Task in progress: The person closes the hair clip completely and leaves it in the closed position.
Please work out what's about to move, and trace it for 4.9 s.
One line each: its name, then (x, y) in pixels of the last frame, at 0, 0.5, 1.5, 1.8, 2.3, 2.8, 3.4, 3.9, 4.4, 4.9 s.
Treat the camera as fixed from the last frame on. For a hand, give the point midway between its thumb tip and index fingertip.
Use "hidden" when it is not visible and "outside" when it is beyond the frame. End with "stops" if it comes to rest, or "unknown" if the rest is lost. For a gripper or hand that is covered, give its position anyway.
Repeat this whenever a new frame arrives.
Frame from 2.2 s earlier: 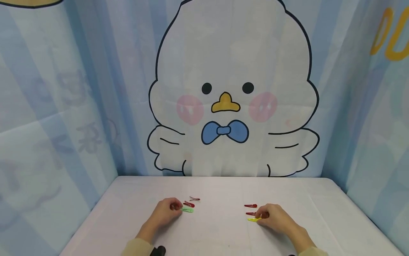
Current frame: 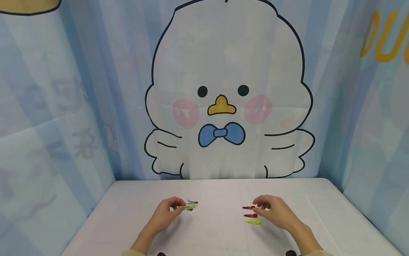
green snap hair clip: (190, 207) (198, 205) (218, 208) (219, 211) (219, 210) (218, 211) (217, 208) (219, 208) (218, 208) (224, 206)
left hand: (187, 206) (195, 204) (213, 204) (215, 207) (216, 210) (215, 209) (214, 207) (214, 206) (214, 205) (204, 202)
right hand: (253, 207) (244, 203) (224, 208) (223, 210) (224, 209) (223, 209) (222, 208) (222, 208) (223, 207) (227, 206)

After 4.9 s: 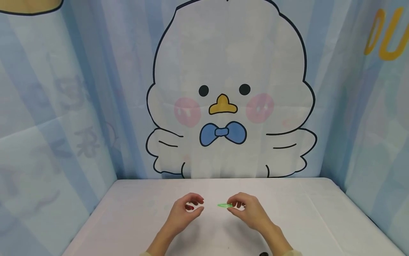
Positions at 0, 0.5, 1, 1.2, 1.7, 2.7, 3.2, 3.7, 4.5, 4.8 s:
green snap hair clip: (225, 206) (229, 203) (232, 201) (234, 200) (237, 201) (236, 208) stops
dark red snap hair clip: (189, 208) (189, 208) (189, 208) (189, 208) (189, 208) (188, 203) (188, 203) (189, 200) (196, 202) (199, 202)
left hand: (205, 202) (196, 199) (189, 199) (188, 200) (187, 201) (186, 205) (185, 205) (186, 201) (192, 200) (195, 201)
right hand: (229, 205) (233, 203) (236, 201) (237, 200) (241, 201) (240, 206) (241, 206) (242, 201) (239, 196) (236, 198)

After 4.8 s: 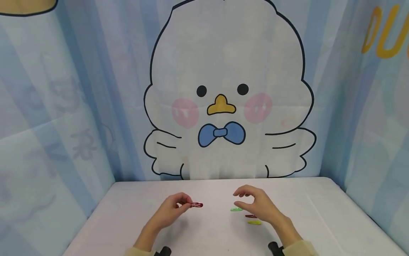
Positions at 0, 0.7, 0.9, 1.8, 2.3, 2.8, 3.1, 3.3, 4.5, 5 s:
dark red snap hair clip: (196, 205) (209, 208) (213, 209) (216, 217) (217, 218) (217, 219) (219, 218) (220, 217) (235, 203) (236, 207)
left hand: (193, 203) (205, 205) (209, 206) (214, 216) (213, 217) (215, 217) (216, 216) (216, 215) (190, 195) (188, 197)
right hand: (235, 199) (222, 207) (220, 209) (220, 215) (220, 216) (221, 216) (223, 217) (223, 217) (238, 204) (238, 206)

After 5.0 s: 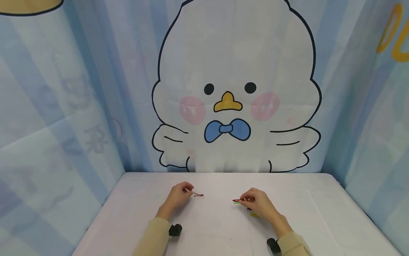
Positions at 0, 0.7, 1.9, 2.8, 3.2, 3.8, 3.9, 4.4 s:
dark red snap hair clip: (198, 195) (198, 195) (199, 191) (212, 204) (217, 211) (217, 213) (217, 212) (220, 209)
left hand: (194, 189) (195, 191) (198, 190) (209, 202) (213, 209) (215, 210) (215, 209) (218, 207)
right hand: (241, 200) (243, 205) (241, 196) (222, 205) (221, 211) (221, 213) (221, 212) (224, 210)

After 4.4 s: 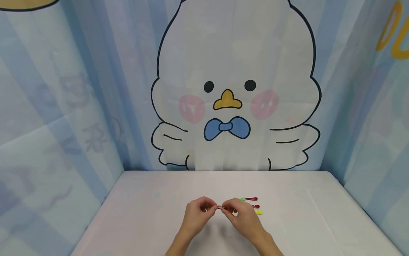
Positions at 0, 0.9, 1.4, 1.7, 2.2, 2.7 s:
dark red snap hair clip: (220, 207) (243, 209) stops
left hand: (218, 205) (210, 203) stops
right hand: (224, 208) (246, 205) (246, 204) (245, 204) (245, 208) (245, 208)

